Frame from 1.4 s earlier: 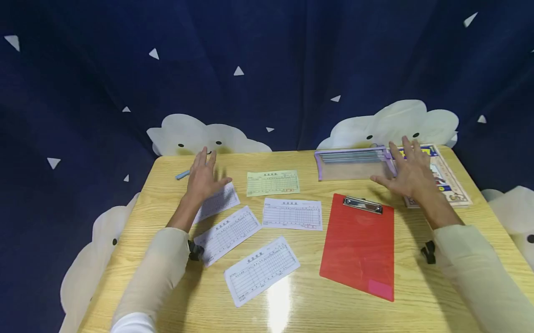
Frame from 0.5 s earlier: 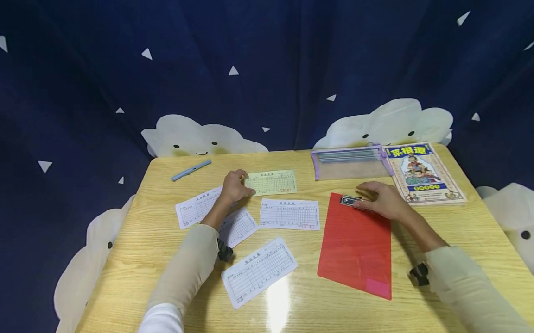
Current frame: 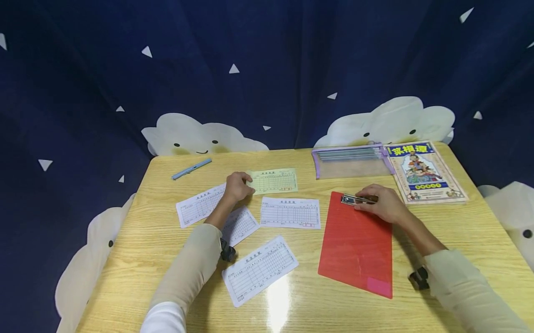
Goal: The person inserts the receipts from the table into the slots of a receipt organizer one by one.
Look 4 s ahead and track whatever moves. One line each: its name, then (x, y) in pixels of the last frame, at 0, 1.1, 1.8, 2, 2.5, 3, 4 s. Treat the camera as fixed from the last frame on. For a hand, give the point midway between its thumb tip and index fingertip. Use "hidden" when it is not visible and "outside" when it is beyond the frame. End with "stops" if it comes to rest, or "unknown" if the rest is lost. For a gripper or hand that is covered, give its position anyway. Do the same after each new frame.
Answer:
yellow-green receipt: (272, 181) (277, 177) (304, 183) (329, 190) (351, 230) (360, 226) (361, 221)
left hand: (256, 186) (262, 174) (296, 172) (308, 179) (330, 219) (340, 223) (340, 218)

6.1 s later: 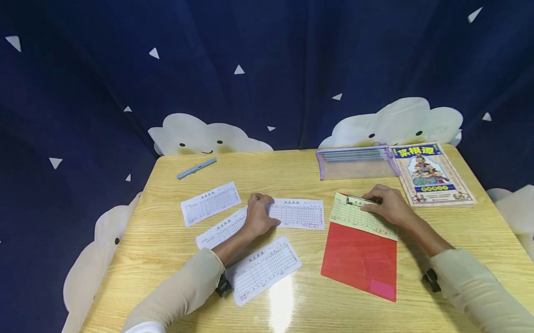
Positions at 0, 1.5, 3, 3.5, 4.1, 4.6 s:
white receipt with red writing: (295, 214) (296, 191) (363, 228) (364, 227) (364, 224) (365, 220)
left hand: (280, 212) (279, 190) (340, 217) (344, 221) (344, 221) (345, 217)

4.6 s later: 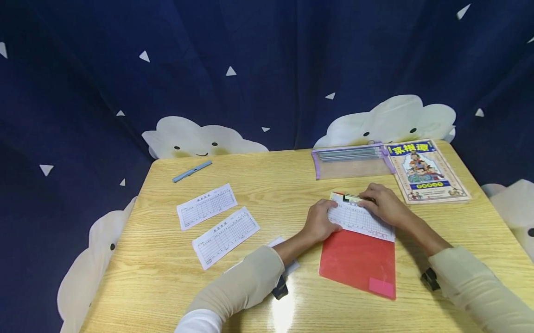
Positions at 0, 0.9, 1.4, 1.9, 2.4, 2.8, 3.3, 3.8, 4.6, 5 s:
white receipt: (207, 206) (207, 206) (207, 206) (207, 206) (207, 206) (206, 206) (208, 200) (229, 185) (322, 215) (347, 227)
left hand: (341, 216) (340, 214) (292, 206) (231, 201) (193, 211) (191, 215) (193, 202) (213, 188) (305, 206) (328, 214)

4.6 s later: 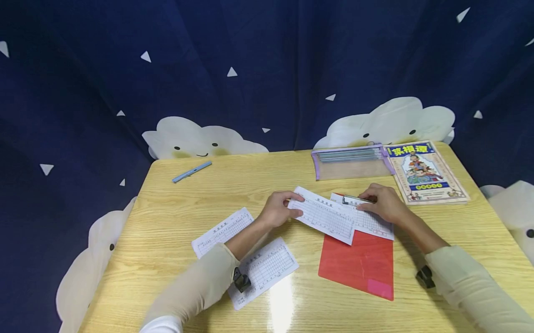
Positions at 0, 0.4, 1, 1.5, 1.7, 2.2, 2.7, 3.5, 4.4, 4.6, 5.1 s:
white receipt: (322, 216) (347, 227) (362, 226) (362, 225) (362, 223) (363, 219) stops
left hand: (305, 207) (328, 215) (339, 223) (340, 221) (340, 219) (342, 215) (342, 214) (299, 218) (217, 238) (211, 243) (209, 244)

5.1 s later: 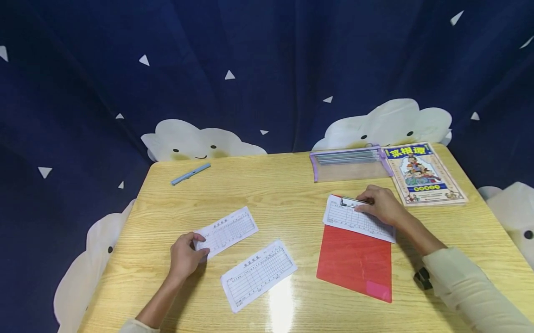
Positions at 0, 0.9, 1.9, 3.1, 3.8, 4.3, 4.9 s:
white receipt: (224, 234) (246, 207) (335, 226) (359, 228) (361, 223) stops
left hand: (208, 246) (225, 211) (314, 214) (336, 223) (338, 220) (340, 217) (331, 215)

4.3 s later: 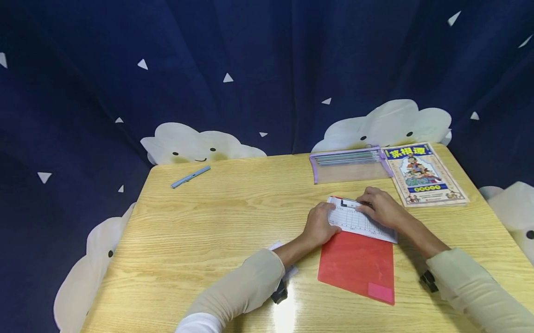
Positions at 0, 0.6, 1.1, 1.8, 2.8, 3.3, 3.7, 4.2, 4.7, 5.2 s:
white receipt: (287, 270) (287, 270) (287, 270) (260, 279) (259, 266) (258, 251) (263, 222) (309, 225) (341, 229) (358, 229)
left hand: (340, 218) (331, 216) (285, 229) (241, 269) (239, 273) (238, 256) (242, 230) (287, 219) (319, 220) (333, 218)

